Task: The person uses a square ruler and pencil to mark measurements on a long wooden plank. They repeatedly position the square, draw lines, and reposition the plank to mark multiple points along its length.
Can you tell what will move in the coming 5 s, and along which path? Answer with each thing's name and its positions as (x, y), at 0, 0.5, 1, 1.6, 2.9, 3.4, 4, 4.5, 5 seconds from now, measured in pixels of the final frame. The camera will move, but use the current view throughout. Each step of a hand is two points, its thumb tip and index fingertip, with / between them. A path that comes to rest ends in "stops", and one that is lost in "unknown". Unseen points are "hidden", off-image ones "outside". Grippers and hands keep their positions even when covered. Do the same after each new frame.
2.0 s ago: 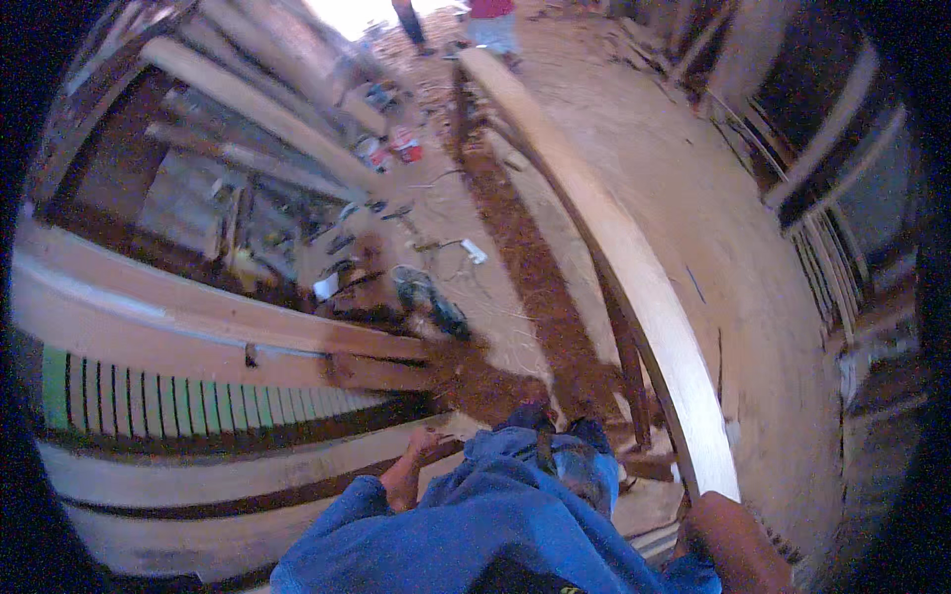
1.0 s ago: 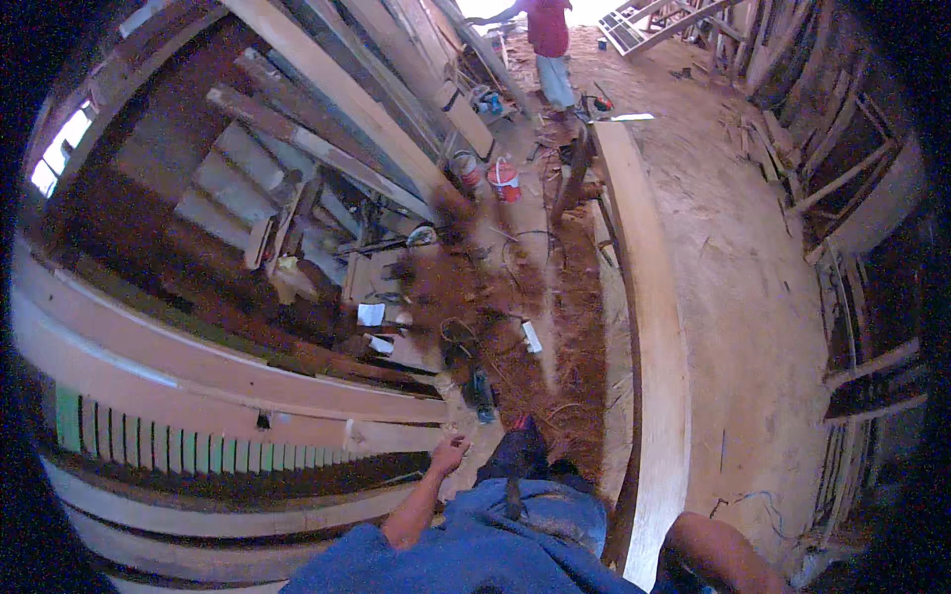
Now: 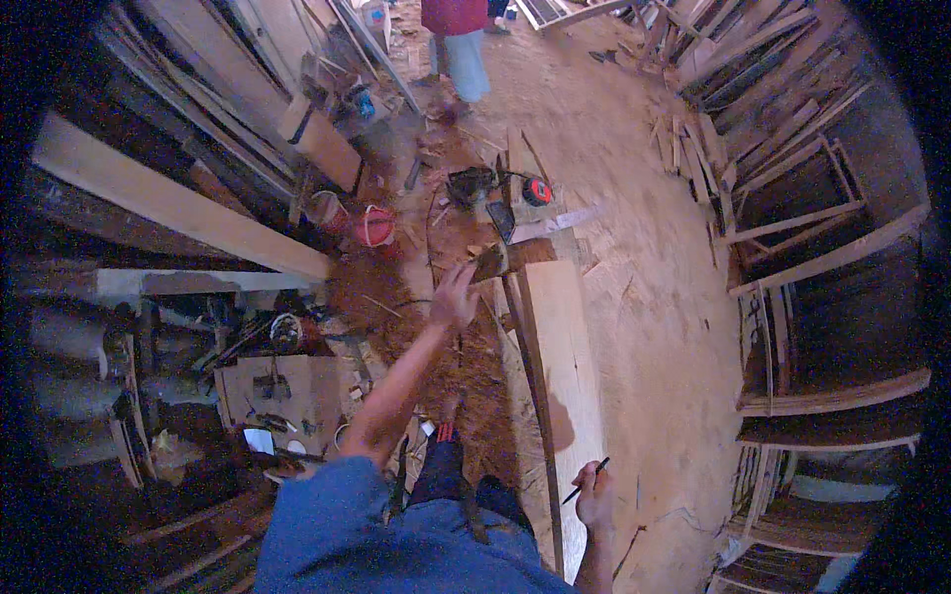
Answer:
metal try square with black handle: (535, 229) (540, 230) (567, 241) (543, 346) (547, 303) (544, 302) stops
dark pencil: (585, 480) (581, 474) (595, 454) hidden hidden hidden hidden hidden hidden
left hand: (472, 292)/(471, 263) (498, 239)/(510, 228) (541, 279)/(542, 245) (579, 395)/(549, 362) (584, 343)/(540, 313) (579, 338)/(535, 309) (581, 329)/(544, 306) stops
right hand: (590, 463)/(581, 478) (582, 456)/(573, 473) (591, 435)/(585, 444) (556, 367)/(566, 366) (553, 315)/(558, 312) (553, 314)/(558, 311) (513, 265)/(511, 260) (503, 273)/(506, 269) (515, 282)/(516, 275)

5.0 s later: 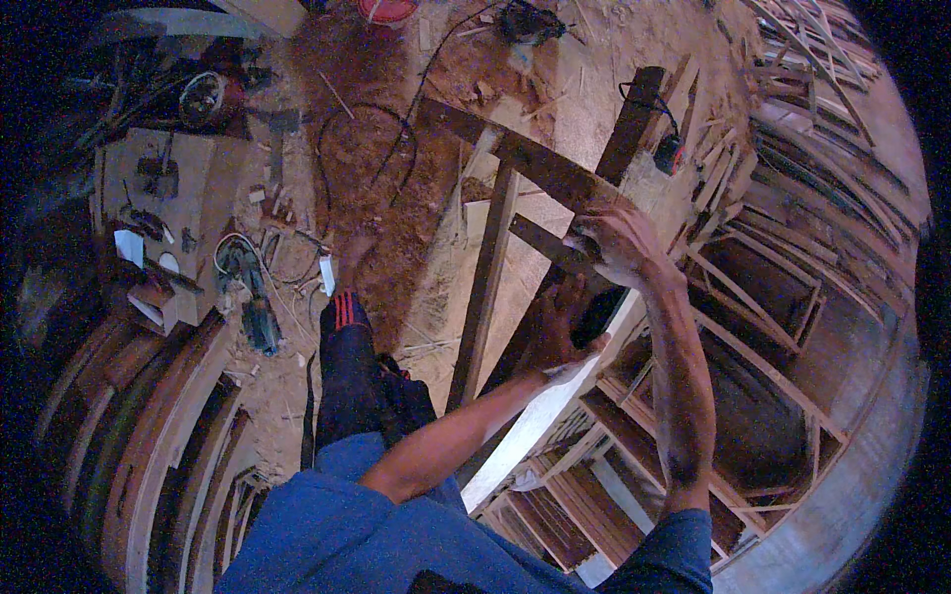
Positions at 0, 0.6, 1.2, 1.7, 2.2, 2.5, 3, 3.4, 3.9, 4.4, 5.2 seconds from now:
metal try square with black handle: (568, 258) (584, 265) (572, 288) stops
left hand: (609, 342)/(585, 278) (604, 340)/(570, 273) (582, 357)/(570, 303) (587, 360)/(567, 301) (588, 361)/(571, 302) (585, 357)/(572, 304) (587, 363)/(572, 303) (586, 360)/(570, 302) (583, 358)/(561, 297) stops
right hand: (578, 236)/(581, 225) (595, 305)/(601, 298) (577, 328)/(583, 316) stops

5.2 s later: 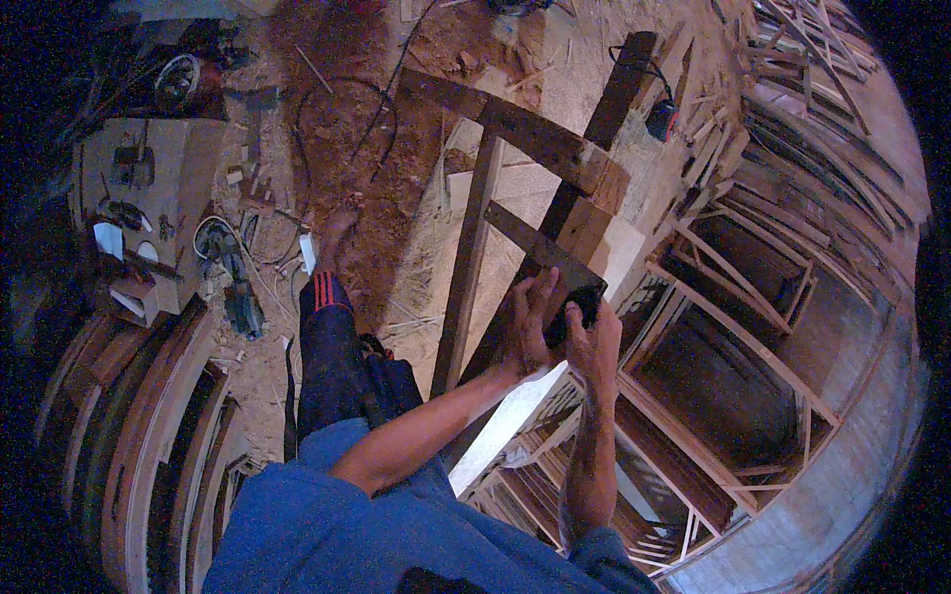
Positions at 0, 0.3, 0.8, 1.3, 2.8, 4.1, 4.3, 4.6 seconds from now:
metal try square with black handle: (562, 260) (561, 258) (561, 259) (558, 257) (505, 370) (517, 352) stops
left hand: (574, 333)/(550, 270) (573, 332)/(551, 267) (575, 332)/(552, 269) (585, 338)/(552, 267) (521, 429)/(504, 376) (528, 407)/(508, 353) (527, 406)/(505, 353) (531, 413)/(504, 355)
right hand: (570, 301)/(573, 290) (571, 301)/(573, 289) (573, 299)/(576, 290) (580, 211)/(585, 208) (506, 406)/(514, 390) (518, 385)/(522, 370) (518, 384)/(522, 370) (539, 381)/(546, 374)

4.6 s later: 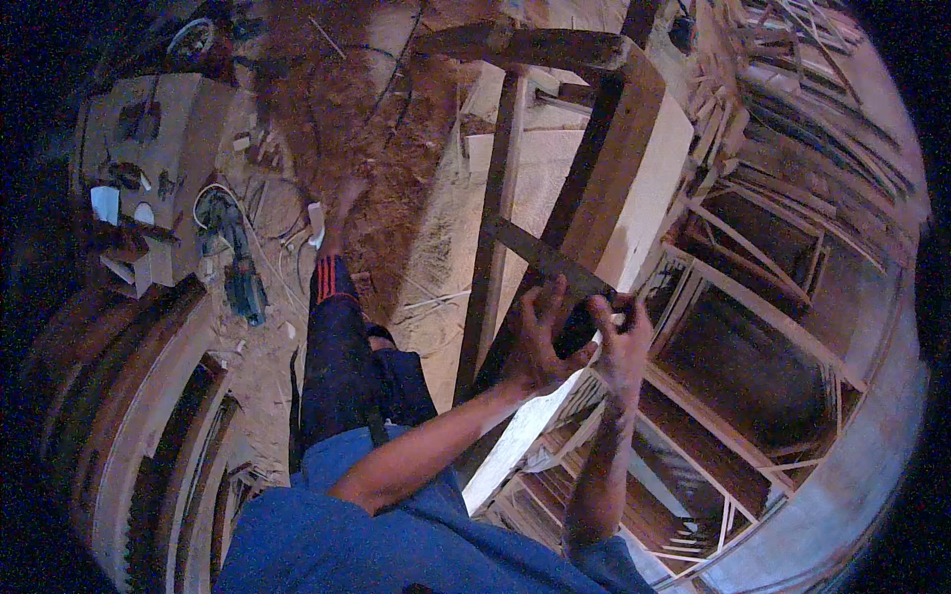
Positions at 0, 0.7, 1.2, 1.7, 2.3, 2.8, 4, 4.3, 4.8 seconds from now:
metal try square with black handle: (571, 272) (562, 264) (564, 266) (574, 268) (574, 267) (572, 265) (550, 278) (454, 384) (450, 479)
dark pencil: (621, 301) hidden hidden (630, 303) (646, 298) (660, 293) (642, 350) (521, 486) (460, 538)
left hand: (592, 350)/(557, 275) (597, 354)/(566, 275) (597, 353)/(562, 275) (601, 348)/(560, 273) (597, 343)/(562, 267) (600, 346)/(561, 266) (563, 345)/(549, 292) (444, 396)/(441, 368) (449, 486)/(453, 469)
right hand: (604, 299)/(607, 295) (555, 228)/(570, 224) (566, 223)/(581, 220) (610, 297)/(612, 301) (586, 306)/(586, 300) (643, 291)/(635, 292) (649, 346)/(650, 341) (537, 484)/(516, 481) (479, 534)/(464, 523)

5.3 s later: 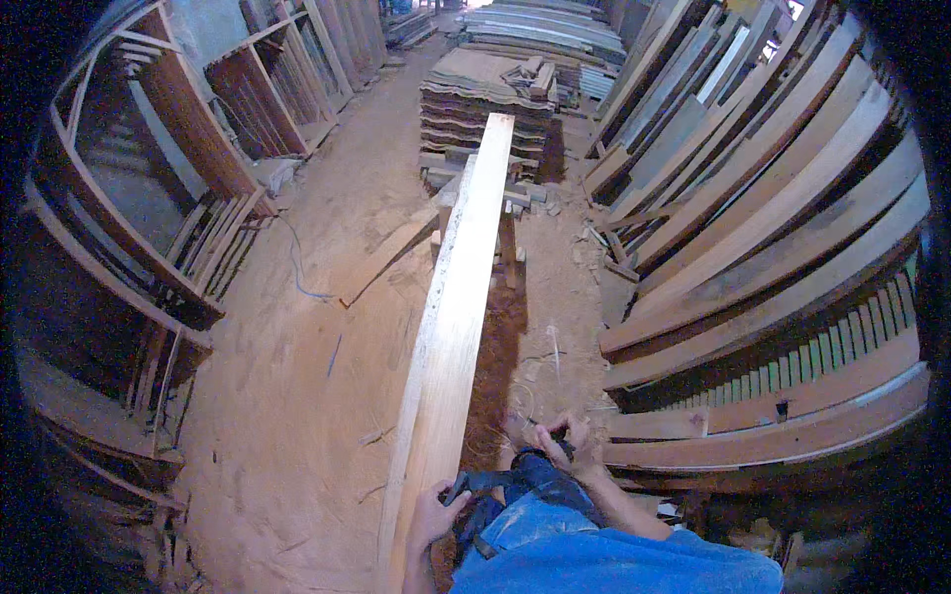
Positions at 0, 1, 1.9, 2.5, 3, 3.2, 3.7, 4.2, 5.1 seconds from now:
metal try square with black handle: (478, 481) (520, 419) (519, 383) (517, 322) (479, 269) (462, 247) (485, 182) (534, 163) (506, 148)
dark pencil: (553, 432) (504, 177) hidden hidden hidden hidden hidden hidden (593, 256)
left hand: (469, 494)/(462, 490) (511, 432)/(506, 437) (513, 393)/(507, 399) (494, 342)/(494, 345) (483, 283)/(481, 286) (463, 264)/(462, 269) (488, 196)/(484, 202) (534, 169)/(524, 174) (503, 147)/(496, 150)
right hand: (541, 430)/(550, 433) (495, 177)/(500, 180) (548, 247)/(551, 254) (601, 357)/(604, 359) (477, 246)/(477, 247) (440, 221)/(440, 223) (450, 227)/(450, 231) (584, 228)/(585, 234) (588, 255)/(588, 258)

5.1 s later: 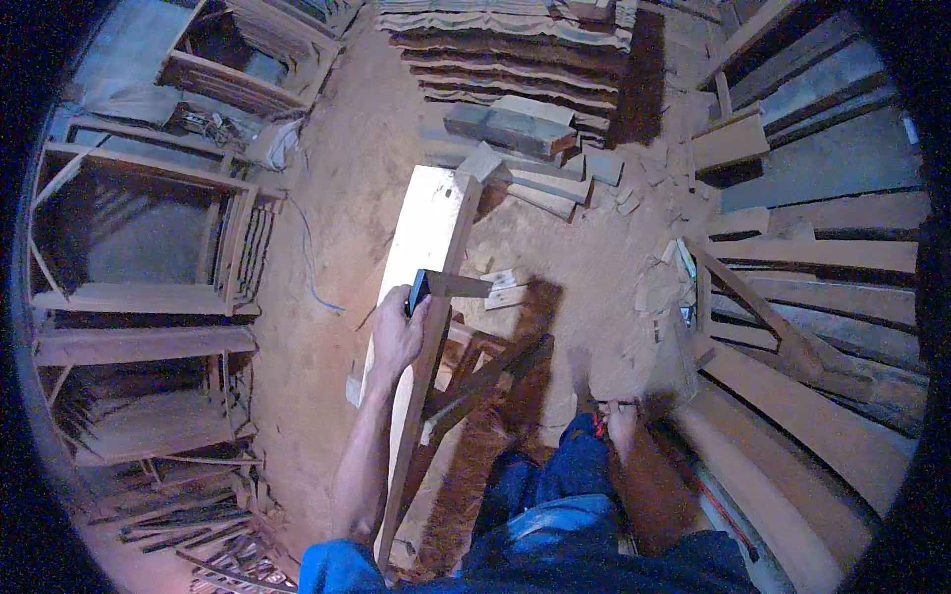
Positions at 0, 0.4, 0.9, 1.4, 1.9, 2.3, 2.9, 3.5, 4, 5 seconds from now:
dark pencil: (615, 402) (580, 358) (551, 315) (544, 314) (508, 271) (488, 260) (488, 265) (533, 281) (537, 275) (518, 272)
right hand: (608, 401)/(608, 402) (578, 352)/(570, 362) (563, 308)/(554, 312) (558, 306)/(548, 311) (527, 262)/(514, 268) (505, 252)/(494, 257) (480, 256)/(486, 260) (556, 274)/(542, 282) (560, 268)/(546, 276) (540, 264)/(528, 271)

